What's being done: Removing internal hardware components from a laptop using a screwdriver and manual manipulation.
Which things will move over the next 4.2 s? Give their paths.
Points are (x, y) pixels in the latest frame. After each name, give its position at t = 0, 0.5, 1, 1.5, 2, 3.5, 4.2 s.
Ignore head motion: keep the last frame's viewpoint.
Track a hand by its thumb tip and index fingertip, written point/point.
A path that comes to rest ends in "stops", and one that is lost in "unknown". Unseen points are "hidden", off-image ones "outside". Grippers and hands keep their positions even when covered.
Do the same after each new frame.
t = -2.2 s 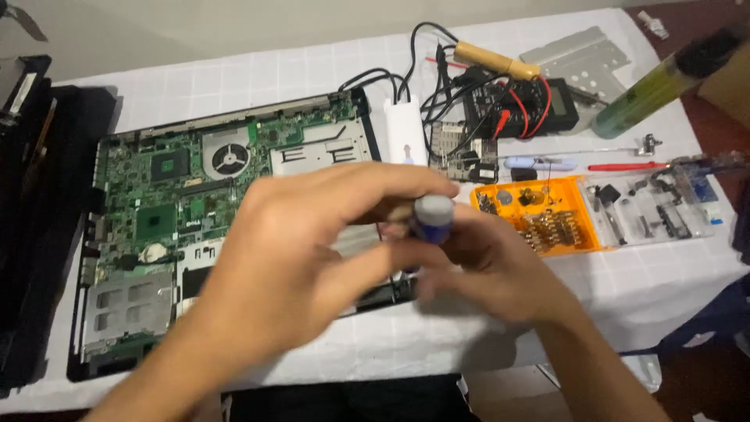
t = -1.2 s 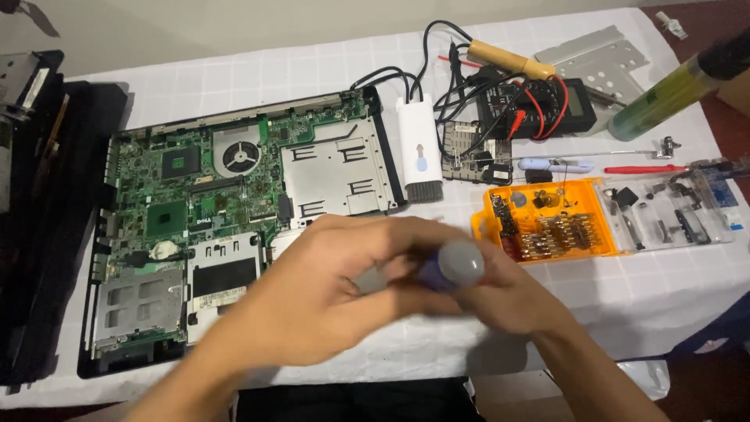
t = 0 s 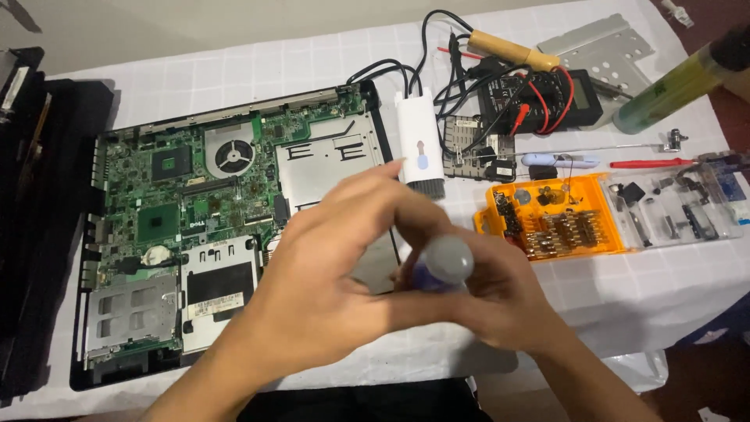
blue and grey screwdriver: (436, 270) (433, 244) (419, 253) (405, 256) (254, 271) (272, 290) (264, 299)
left hand: (467, 310)/(447, 237) (439, 273)/(485, 200) (472, 293)/(413, 223) (414, 282)/(445, 225) (276, 287)/(267, 228) (308, 310)/(279, 264) (322, 321)/(258, 272)
right hand: (414, 300)/(417, 284) (435, 285)/(403, 248) (430, 287)/(404, 263) (438, 275)/(408, 255) (385, 293)/(365, 281) (362, 332)/(350, 298) (426, 315)/(373, 298)

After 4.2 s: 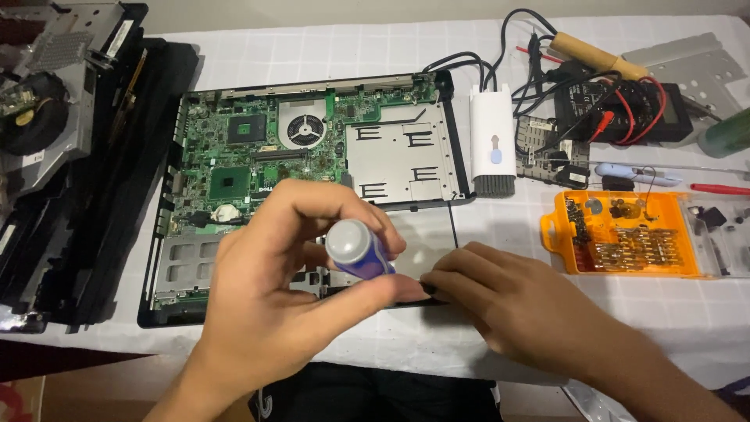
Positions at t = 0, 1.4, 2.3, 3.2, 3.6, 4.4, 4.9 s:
blue and grey screwdriver: (366, 258) (379, 259) (367, 245) (333, 217) (359, 262) (356, 256) (359, 245)
small black laptop speaker with wire: (417, 292) (417, 292) (417, 292) (417, 292) (417, 292) (410, 247) (396, 238)
left hand: (415, 289)/(366, 229) (416, 301)/(401, 224) (378, 269)/(442, 207) (373, 236)/(365, 177) (388, 275)/(397, 243) (386, 267)/(390, 240) (373, 254)/(372, 237)
right hand: (478, 311)/(429, 286) (446, 299)/(427, 282) (450, 296)/(426, 282) (440, 299)/(424, 277) (447, 295)/(424, 275) (399, 234)/(392, 236) (410, 257)/(407, 240)

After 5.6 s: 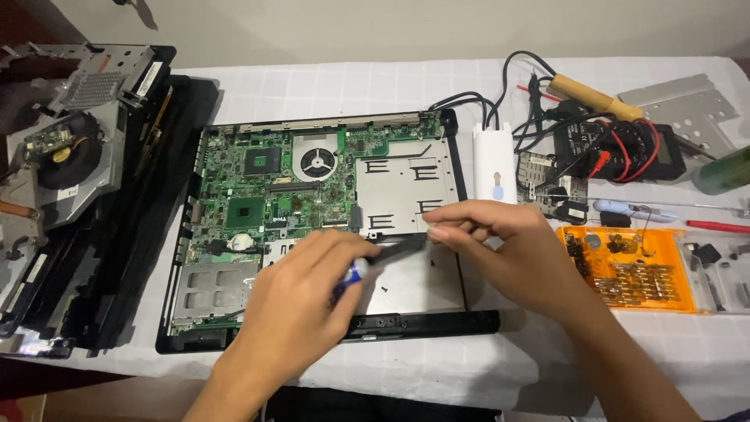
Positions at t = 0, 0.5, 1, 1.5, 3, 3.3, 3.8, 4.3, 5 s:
blue and grey screwdriver: (346, 279) (365, 301) (372, 296) (364, 288) (376, 283) (373, 284) (296, 234) (338, 260) (349, 269)
left hand: (371, 274)/(375, 252) (357, 303)/(394, 279) (370, 292)/(393, 278) (357, 294)/(384, 276) (380, 290)/(382, 268) (382, 290)/(391, 269) (338, 232)/(335, 203) (378, 267)/(367, 230) (379, 267)/(386, 242)
right hand: (437, 236)/(426, 222) (451, 266)/(435, 268) (472, 263)/(458, 255) (446, 268)/(432, 246) (407, 272)/(399, 269) (406, 275)/(401, 271) (415, 274)/(412, 277) (408, 279)/(403, 284) (606, 263)/(602, 245)

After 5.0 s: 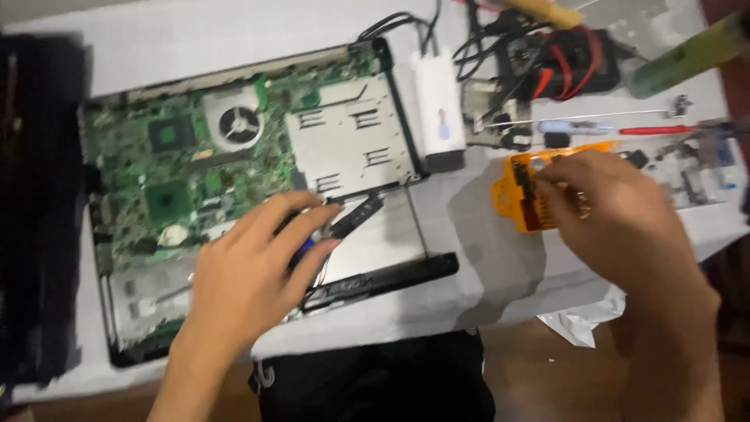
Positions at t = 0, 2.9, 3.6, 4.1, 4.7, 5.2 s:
blue and grey screwdriver: (301, 249) (293, 257) (226, 251) (108, 283) (111, 307) (32, 393)
left hand: (332, 240)/(334, 211) (203, 297)/(185, 250) (172, 303)/(188, 279) (148, 334)/(163, 310) (148, 352)/(160, 303) outside
right hand: (551, 190)/(547, 172) (335, 271)/(320, 241) (202, 261)/(185, 242) (43, 363)/outside (35, 388)/(3, 341) (108, 382)/(74, 354)

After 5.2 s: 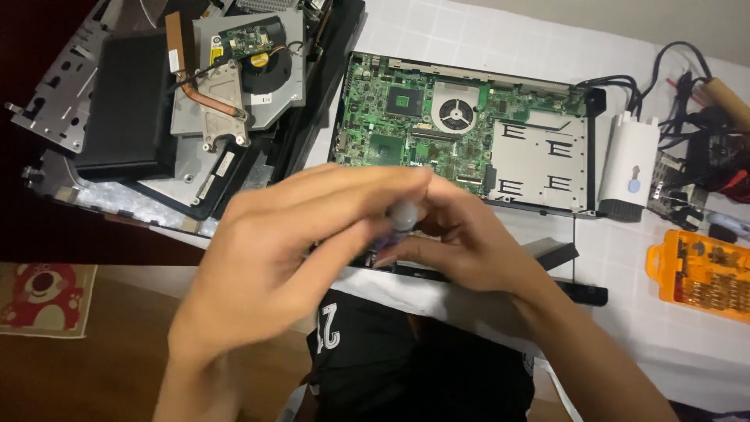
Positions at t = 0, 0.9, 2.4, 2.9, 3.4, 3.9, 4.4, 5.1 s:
blue and grey screwdriver: (393, 232) (375, 217) (379, 212) (369, 222) (341, 216) (334, 217) (328, 205) (365, 196)
left hand: (371, 222)/(417, 187) (395, 233)/(383, 192) (387, 247)/(393, 207) (396, 255)/(385, 217) (388, 232)/(372, 214) (383, 238)/(364, 222) (385, 221)/(366, 206) (400, 205)/(394, 192)
right hand: (384, 253)/(376, 223) (368, 271)/(361, 230) (374, 255)/(358, 248) (373, 253)/(372, 248) (375, 260)/(375, 245) (392, 252)/(394, 255) (402, 248)/(394, 243) (616, 239)/(603, 227)

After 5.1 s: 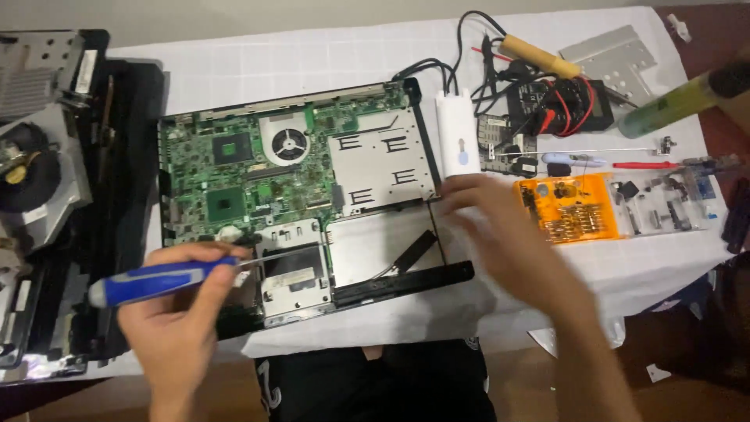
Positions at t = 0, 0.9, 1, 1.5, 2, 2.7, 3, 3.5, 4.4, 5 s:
blue and grey screwdriver: (182, 277) (10, 383) (18, 384) (52, 358) (57, 337) (62, 335) (101, 322) (120, 315) (96, 320) (26, 365)
left hand: (231, 267)/(217, 258) (86, 351)/(85, 349) (88, 353)/(83, 347) (97, 350)/(105, 348) (92, 340)/(111, 337) (91, 339)/(101, 345) (140, 335)/(130, 326) (159, 334)/(154, 317) (123, 360)/(145, 296) (113, 365)/(99, 352)
right hand: (455, 217)/(444, 209) (555, 205)/(558, 208) (560, 201)/(561, 201) (418, 220)/(416, 182) (144, 351)/(152, 351) (151, 323)/(146, 328) (152, 350)/(159, 345) (150, 293)/(115, 301) (35, 378)/outside outside

